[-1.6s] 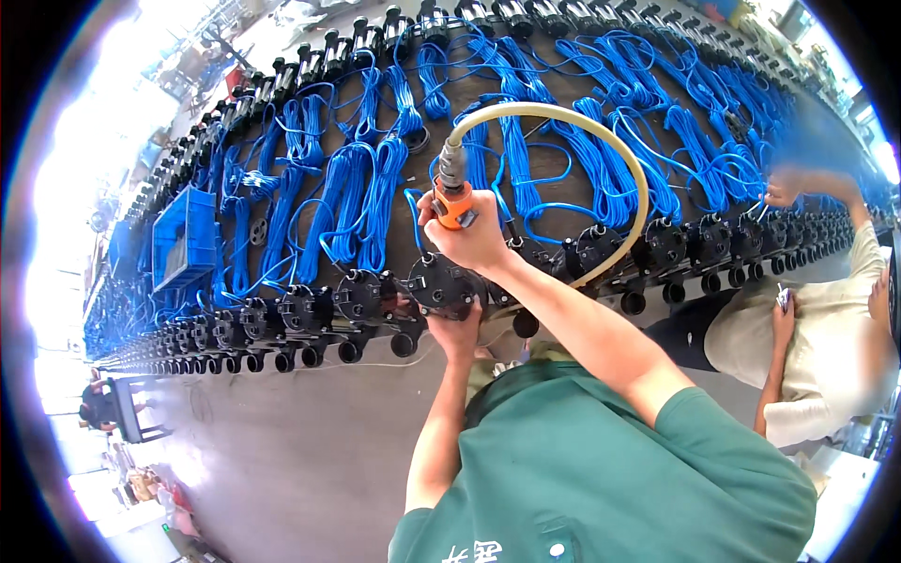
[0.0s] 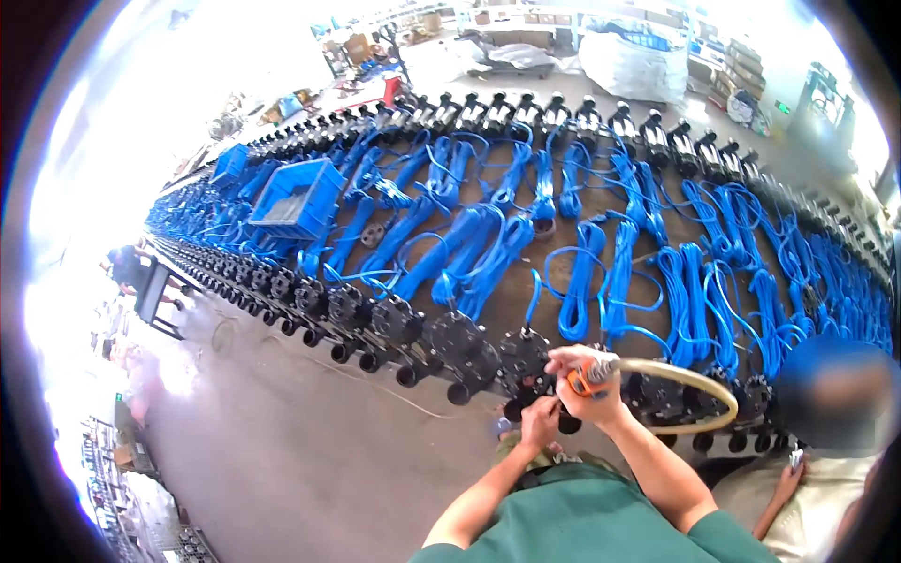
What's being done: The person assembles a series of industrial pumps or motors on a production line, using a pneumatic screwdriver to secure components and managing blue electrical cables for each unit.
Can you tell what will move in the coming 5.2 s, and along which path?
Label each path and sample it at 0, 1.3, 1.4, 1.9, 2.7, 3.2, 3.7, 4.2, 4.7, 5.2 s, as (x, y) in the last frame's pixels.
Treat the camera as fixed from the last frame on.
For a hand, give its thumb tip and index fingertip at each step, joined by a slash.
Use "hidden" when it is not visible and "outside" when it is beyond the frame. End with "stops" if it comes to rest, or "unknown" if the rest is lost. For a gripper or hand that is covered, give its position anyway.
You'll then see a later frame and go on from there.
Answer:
orange pneumatic screwdriver with air hose: (584, 380) (587, 375) (586, 376) (582, 375) (593, 380) (626, 382) (667, 396) (672, 389) (645, 391) (600, 390)
left hand: (559, 405)/(559, 397) (558, 454)/(551, 457) (557, 459)/(549, 463) (574, 453)/(551, 459) (222, 487)/(298, 458) (147, 437)/(204, 446) (117, 298)/(148, 321) (134, 301)/(148, 247) (182, 268)/(195, 242) (235, 291)/(254, 291)
right hand: (564, 378)/(558, 358) (560, 381)/(556, 358) (559, 382)/(557, 358) (557, 378)/(555, 360) (573, 374)/(575, 353) (603, 374)/(613, 352) (648, 381)/(668, 364) (649, 377)/(689, 360) (623, 375)/(649, 362) (576, 379)/(588, 365)

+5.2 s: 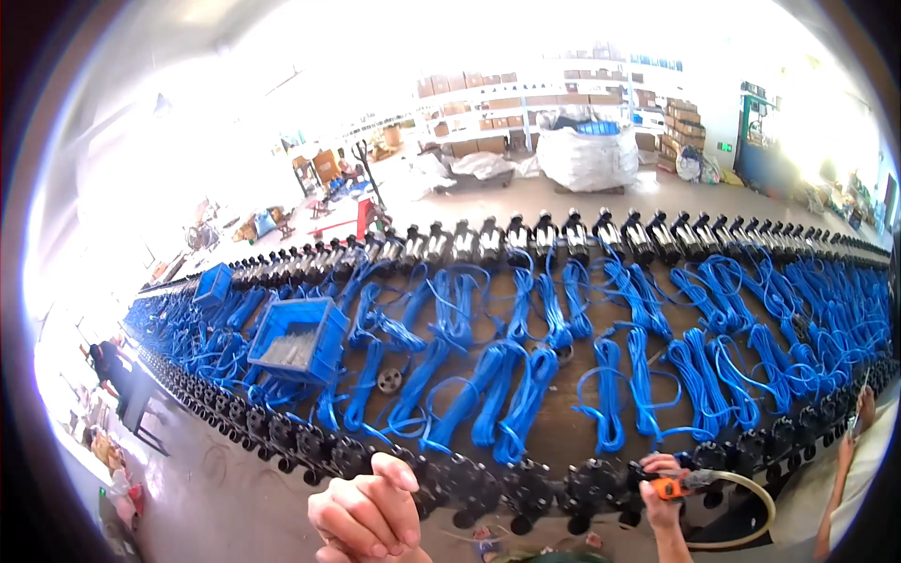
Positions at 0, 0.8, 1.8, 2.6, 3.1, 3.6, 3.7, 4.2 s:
orange pneumatic screwdriver with air hose: (666, 487) (660, 488) (732, 451) (714, 440) (711, 444) (677, 451) (665, 453) (659, 459)
left hand: (352, 507)/(368, 501) (644, 424)/(627, 430) (620, 465)/(629, 465) (632, 489)/(635, 486) (604, 485)/(608, 485) (611, 485)/(613, 484) (610, 486)/(612, 485) (609, 477)/(609, 474)
right hand: (643, 486)/(651, 472) (638, 495)/(638, 480) (712, 452)/(716, 449) (692, 437)/(698, 431) (689, 441)/(698, 424) (653, 449)/(660, 431) (644, 450)/(648, 434) (638, 453)/(635, 437)

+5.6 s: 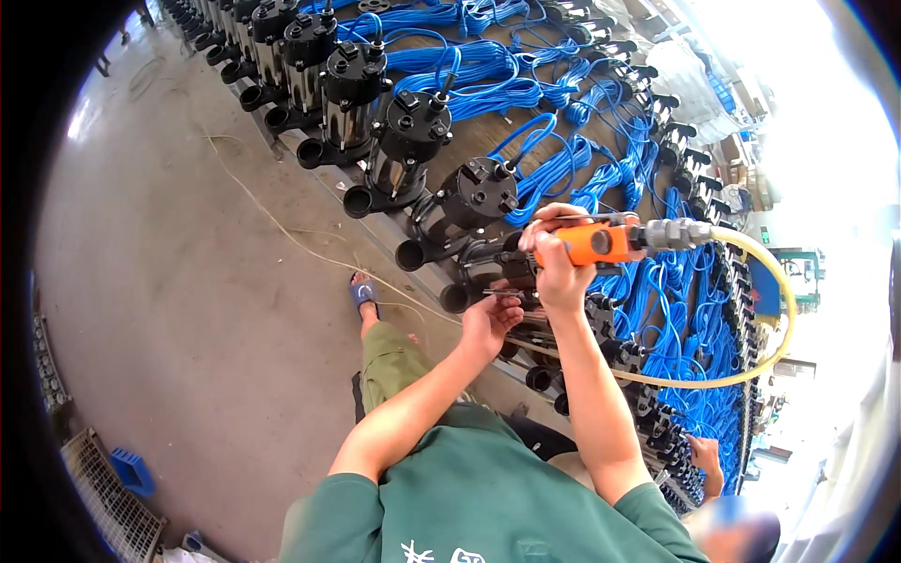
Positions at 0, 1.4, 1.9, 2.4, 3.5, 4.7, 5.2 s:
orange pneumatic screwdriver with air hose: (584, 245) (604, 310) (645, 352) (609, 339) (695, 379) (636, 354) (645, 340)
left hand: (494, 296)/(509, 293) (477, 297)/(486, 304) (498, 325)/(499, 313) (499, 321)/(500, 314) (534, 304)/(534, 318) (523, 277)/(530, 279) (521, 295)/(522, 294)
right hand: (541, 234)/(541, 211) (567, 290)/(573, 273) (614, 324)/(625, 296) (583, 320)/(590, 310) (672, 355)/(687, 354) (612, 331)/(627, 317) (622, 323)/(638, 306)

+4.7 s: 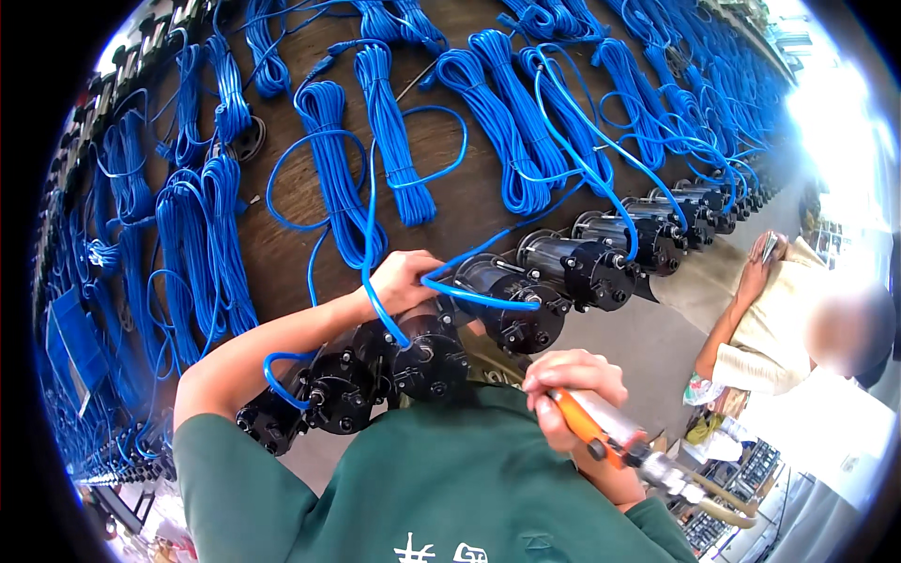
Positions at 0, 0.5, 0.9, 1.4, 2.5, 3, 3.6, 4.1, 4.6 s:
orange pneumatic screwdriver with air hose: (581, 421) (580, 413) (559, 359) (717, 444) (667, 354) (651, 356) (620, 343) (646, 364) (528, 277)
left hand: (441, 284)/(448, 269) (459, 286)/(460, 279) (457, 288)/(451, 280) (366, 266)/(340, 270) (514, 286)/(522, 285) (511, 288)/(519, 288) (526, 306)/(475, 324) (520, 287)/(454, 286) (520, 283)/(457, 287)
right hand: (544, 395)/(544, 379) (544, 392)/(545, 366) (511, 331)/(506, 310) (664, 426)/(709, 397) (638, 349)/(636, 317) (611, 353)/(613, 334) (580, 353)/(572, 343) (577, 364)/(564, 342) (480, 299)/(460, 278)

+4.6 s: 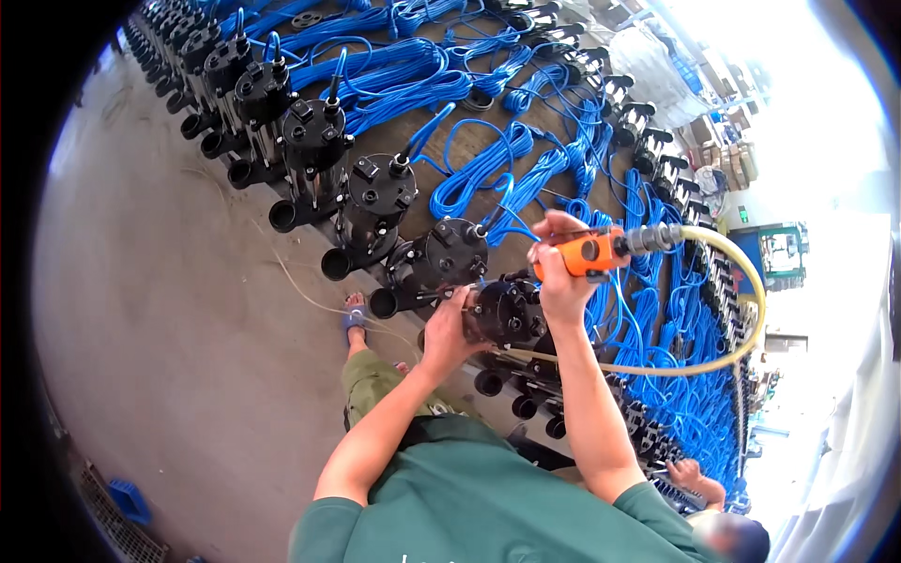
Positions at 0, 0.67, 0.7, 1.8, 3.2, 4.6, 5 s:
orange pneumatic screwdriver with air hose: (580, 255) (623, 318) (627, 315) (625, 379) (662, 413) (693, 370) (627, 351)
left hand: (484, 341)/(463, 285) (471, 330)/(449, 285) (476, 331)/(452, 285) (481, 351)/(483, 343) (522, 341)/(528, 355) (493, 328)/(500, 329) (488, 332)/(494, 333)
right hand: (541, 245)/(554, 220) (583, 297)/(598, 271) (594, 293)/(607, 271) (599, 363)/(617, 339) (644, 397)/(657, 394) (662, 360)/(683, 349) (604, 327)/(616, 319)

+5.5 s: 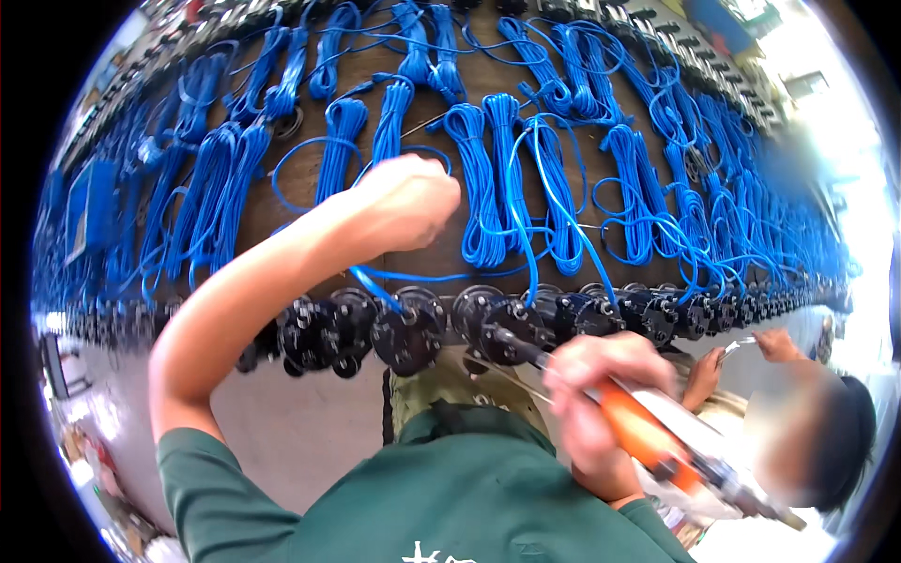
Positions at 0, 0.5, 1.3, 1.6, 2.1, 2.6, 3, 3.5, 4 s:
orange pneumatic screwdriver with air hose: (631, 422) (684, 444) (632, 391) (608, 388) (585, 385) (582, 370) (528, 368) (536, 372) (554, 330)
left hand: (438, 232)/(417, 223) (518, 367)/(521, 379) (509, 332)/(514, 331) (509, 333)/(512, 331) (508, 329)/(515, 324) (512, 335)/(452, 325) (512, 330)/(458, 311) (519, 333)/(476, 308) (522, 340)/(478, 305)
right hand: (572, 394)/(609, 346) (655, 433)/(687, 389) (606, 377)/(612, 334) (573, 376)/(581, 354) (546, 374)/(544, 354) (540, 368)/(536, 343) (491, 369)/(480, 347) (492, 372)/(482, 338) (503, 324)/(495, 282)

